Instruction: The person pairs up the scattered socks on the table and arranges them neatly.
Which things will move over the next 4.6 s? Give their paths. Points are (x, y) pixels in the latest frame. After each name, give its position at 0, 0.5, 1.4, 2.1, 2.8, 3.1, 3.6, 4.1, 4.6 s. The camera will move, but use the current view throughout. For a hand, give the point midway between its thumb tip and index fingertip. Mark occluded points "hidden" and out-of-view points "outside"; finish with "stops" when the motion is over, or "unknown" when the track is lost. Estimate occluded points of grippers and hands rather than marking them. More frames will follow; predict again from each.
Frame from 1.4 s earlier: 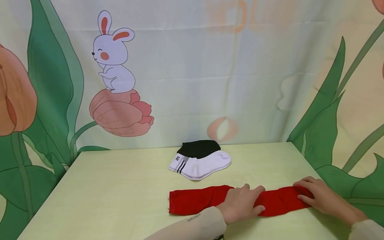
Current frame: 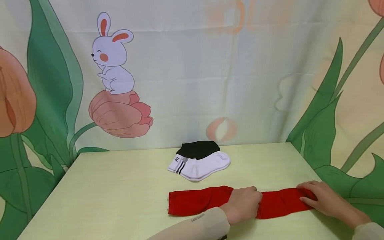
red sock: (281, 203) (283, 202) (288, 201) (272, 193) (254, 187) (246, 183) (234, 183) (224, 185) (216, 187)
left hand: (246, 197) (247, 196) (253, 193) (237, 184) (219, 179) (212, 178) (199, 178) (187, 179) (178, 181)
right hand: (282, 186) (283, 187) (288, 183) (280, 179) (265, 175) (257, 173) (248, 172) (239, 172) (231, 172)

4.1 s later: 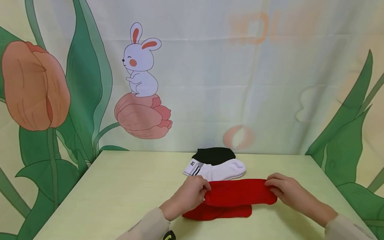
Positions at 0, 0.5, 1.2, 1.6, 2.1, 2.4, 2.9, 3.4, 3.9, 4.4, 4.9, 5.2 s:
red sock: (239, 192) (231, 194) (223, 195) (220, 197) (219, 200) (219, 202) (219, 205) (218, 205) (218, 206) (218, 203) (217, 199) (218, 197)
left hand: (203, 183) (193, 184) (185, 185) (183, 188) (183, 190) (185, 192) (185, 196) (185, 196) (186, 197) (187, 196) stops
right hand: (255, 181) (247, 180) (239, 181) (237, 182) (236, 184) (236, 187) (237, 194) (237, 196) (235, 198) (232, 199) stops

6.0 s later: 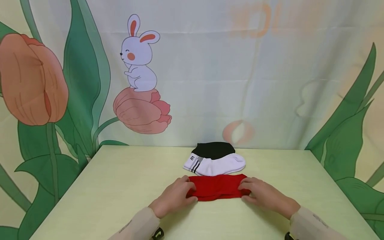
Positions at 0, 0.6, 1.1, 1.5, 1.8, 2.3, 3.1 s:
left hand: (192, 187) (192, 186) (192, 187) (185, 178) (178, 170) (176, 166) (164, 160)

